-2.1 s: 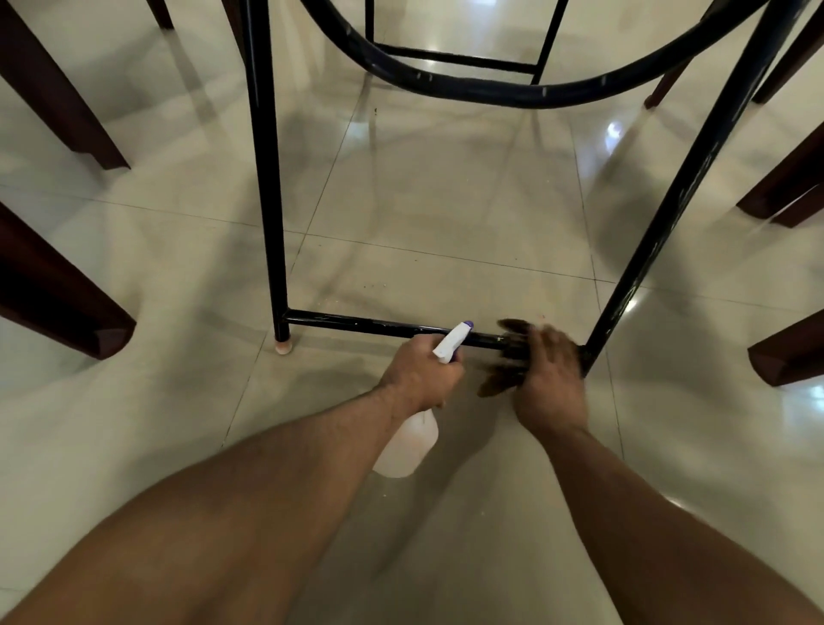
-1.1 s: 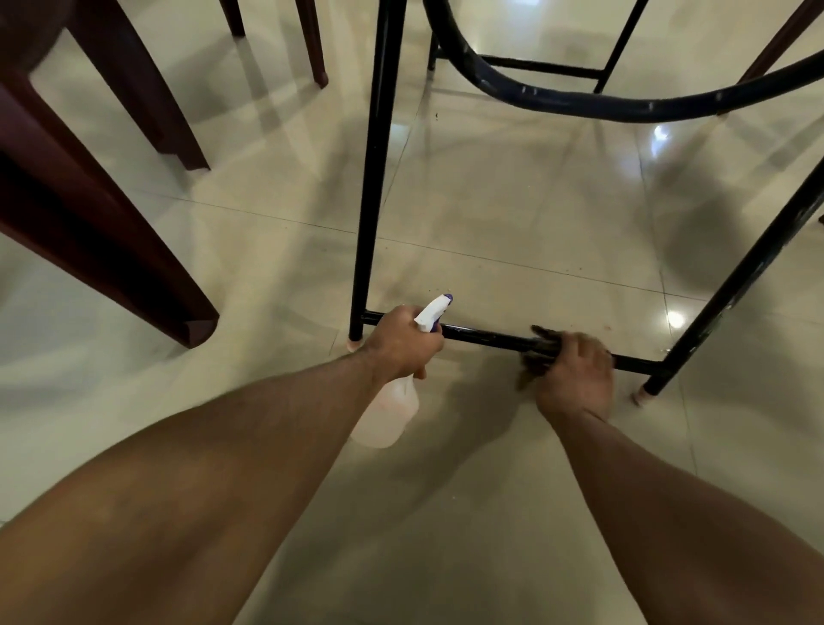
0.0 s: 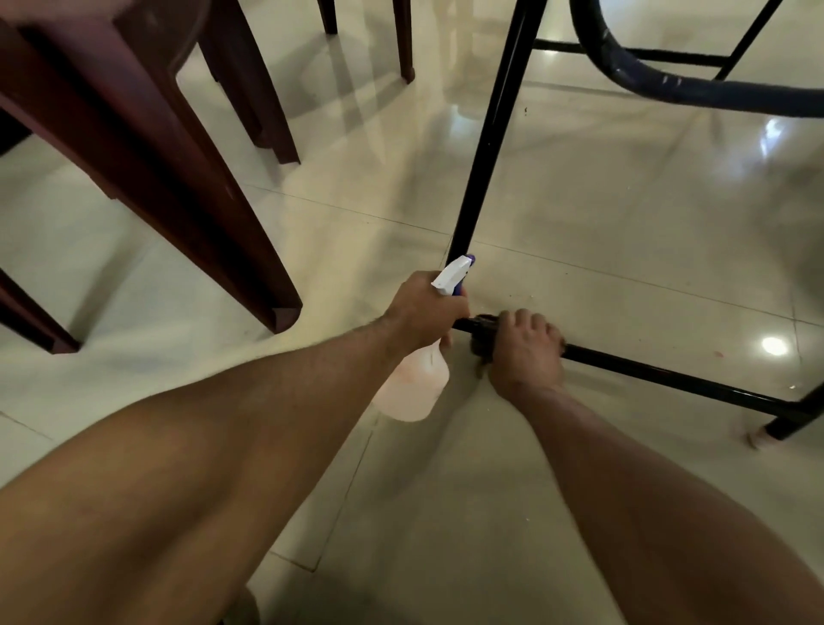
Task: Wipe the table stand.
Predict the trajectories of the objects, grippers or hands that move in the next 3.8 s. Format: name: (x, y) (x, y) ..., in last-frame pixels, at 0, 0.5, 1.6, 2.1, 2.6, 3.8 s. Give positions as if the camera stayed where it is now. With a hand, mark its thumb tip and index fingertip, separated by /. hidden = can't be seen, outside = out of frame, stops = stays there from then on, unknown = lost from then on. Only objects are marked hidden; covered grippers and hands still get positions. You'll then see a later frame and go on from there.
translucent spray bottle with white and purple nozzle: (421, 369) (385, 378) (415, 382) (494, 404) (532, 431) (722, 506)
brown checkered cloth: (485, 339) (460, 345) (585, 369) (605, 377) (661, 397) outside
left hand: (455, 312)/(453, 311) (417, 318)/(420, 318) (455, 324)/(456, 324) (540, 352)/(545, 350) (586, 381)/(591, 382) (813, 449)/(809, 459)
right hand: (490, 359)/(497, 321) (478, 359)/(475, 303) (601, 396)/(624, 356) (645, 403)/(641, 342) (713, 423)/(726, 366) outside

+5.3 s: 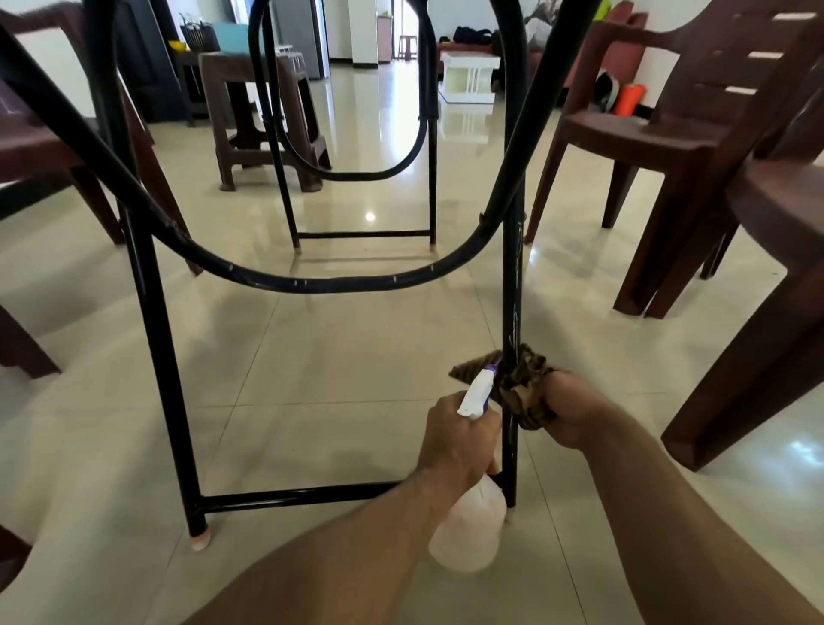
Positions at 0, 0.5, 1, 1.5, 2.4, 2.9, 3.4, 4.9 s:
translucent spray bottle with white and purple nozzle: (474, 505) (488, 440) (484, 400) (465, 416) (445, 422) (449, 428) (438, 436) (433, 477)
brown checkered cloth: (524, 384) (518, 333) (516, 297) (506, 331) (500, 184) (495, 283) (496, 304) (503, 431)
left hand: (483, 420)/(486, 431) (492, 359)/(496, 365) (488, 317)/(494, 319) (471, 341)/(477, 341) (448, 344)/(451, 347) (459, 352)/(463, 351) (447, 356)/(452, 358) (449, 411)/(450, 414)
right hand: (533, 409)/(506, 386) (523, 336)/(505, 333) (520, 303)/(495, 287) (507, 339)/(489, 329) (495, 214)/(493, 166) (491, 306)/(494, 283) (488, 337)/(498, 310) (508, 456)/(500, 423)

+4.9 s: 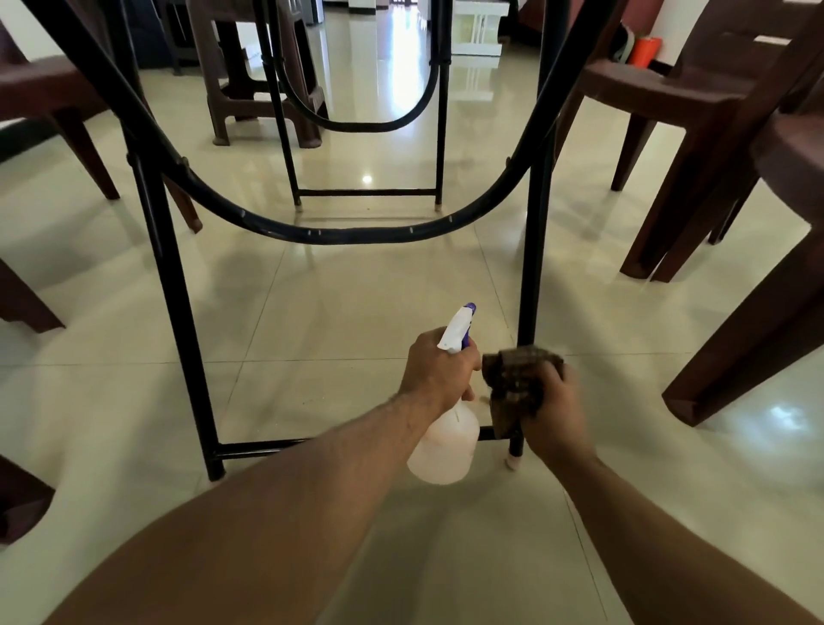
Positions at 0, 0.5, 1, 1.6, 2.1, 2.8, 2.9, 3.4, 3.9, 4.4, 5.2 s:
translucent spray bottle with white and purple nozzle: (451, 424) (439, 440) (443, 443) (464, 444) (442, 437) (461, 429) (469, 423) (448, 423) (466, 424) (472, 355) (444, 365)
brown checkered cloth: (516, 383) (504, 410) (502, 422) (518, 418) (505, 418) (528, 425) (514, 427) (515, 394) (509, 397) (536, 266) (518, 433)
left hand: (466, 361)/(467, 364) (460, 377)/(459, 381) (462, 380)/(462, 381) (484, 382)/(486, 383) (458, 373)/(460, 376) (476, 364)/(481, 364) (484, 360)/(488, 359) (461, 360)/(464, 359) (482, 358)/(485, 357) (503, 275)/(506, 264) (474, 296)/(477, 289)
right hand: (521, 406)/(514, 375) (530, 440)/(520, 407) (517, 428)/(510, 376) (511, 440)/(512, 434) (503, 450)/(516, 431) (527, 440)/(516, 423) (518, 438)/(512, 422) (494, 436)/(520, 408) (498, 400)/(509, 404) (517, 262)/(529, 245) (517, 429)/(528, 425)

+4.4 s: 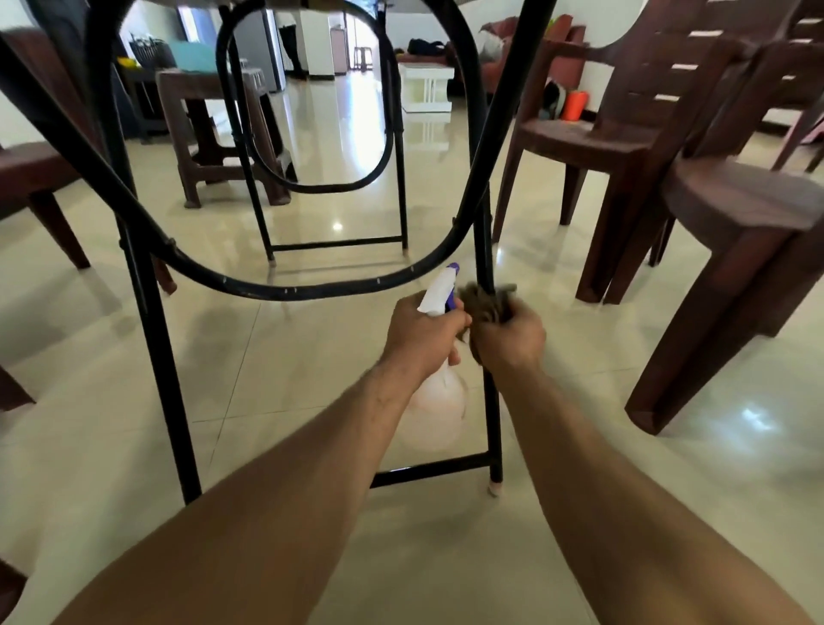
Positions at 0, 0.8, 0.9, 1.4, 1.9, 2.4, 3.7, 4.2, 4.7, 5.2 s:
translucent spray bottle with white and purple nozzle: (436, 390) (413, 402) (417, 420) (443, 539) hidden hidden outside outside outside outside
brown checkered cloth: (485, 307) (490, 459) (507, 483) (525, 397) hidden hidden outside outside outside outside
left hand: (455, 319)/(458, 308) (433, 338)/(435, 332) (439, 355)/(440, 349) (469, 432)/(466, 436) unknown
right hand: (469, 305)/(478, 290) (489, 456)/(498, 451) (509, 493)/(517, 489) (548, 427)/(535, 405) unknown

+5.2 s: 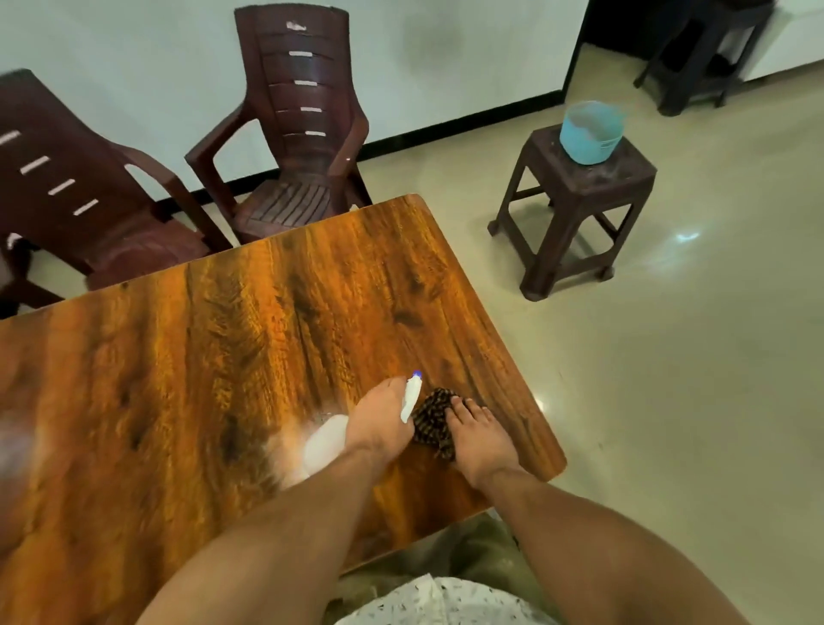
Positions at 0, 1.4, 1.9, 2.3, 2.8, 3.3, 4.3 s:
translucent spray bottle with white and purple nozzle: (333, 438) (667, 477) (546, 434) (485, 436) (467, 447) (463, 446) (463, 453)
brown checkered cloth: (435, 421) (593, 463) (514, 415) (468, 430) (417, 436) (403, 445) (408, 452)
left hand: (403, 411)/(406, 390) (611, 485)/(605, 489) (521, 457)/(521, 461) (467, 448)/(467, 453) (446, 452)/(441, 449) (439, 452)/(445, 448) (434, 458)/(436, 455)
right hand: (452, 439)/(445, 396) (618, 452)/(589, 452) (523, 419)/(515, 418) (464, 443)/(468, 446) (417, 448)/(409, 446) (412, 447)/(398, 457) (412, 448)/(402, 465)

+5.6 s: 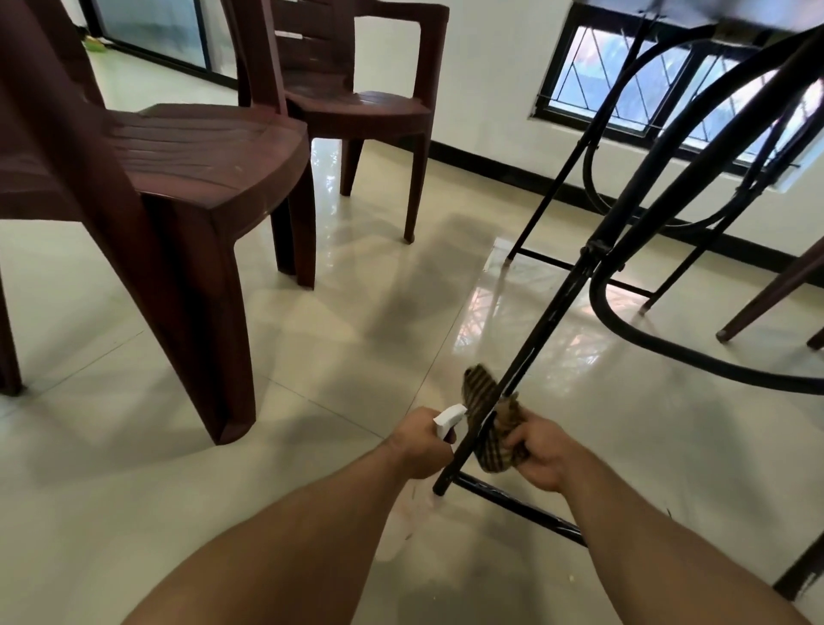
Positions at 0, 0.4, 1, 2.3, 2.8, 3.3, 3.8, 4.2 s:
translucent spray bottle with white and purple nozzle: (411, 497) (395, 513) (396, 507) (458, 432) (453, 436) (443, 471) (434, 462) (432, 459)
brown checkered cloth: (493, 419) (472, 454) (482, 446) (606, 196) (554, 283) (515, 377) (529, 317) (498, 372)
left hand: (441, 450)/(450, 447) (424, 468)/(428, 463) (424, 454)/(433, 449) (486, 357)/(491, 354) (481, 374)/(491, 367) (478, 404)/(486, 407) (459, 399)/(470, 390) (458, 399)/(464, 392)
right hand: (510, 452)/(485, 406) (501, 468)/(468, 441) (503, 455)/(478, 427) (634, 208)/(663, 158) (545, 326)/(548, 291) (531, 391)/(515, 352) (531, 362)/(526, 326) (496, 426)/(481, 394)

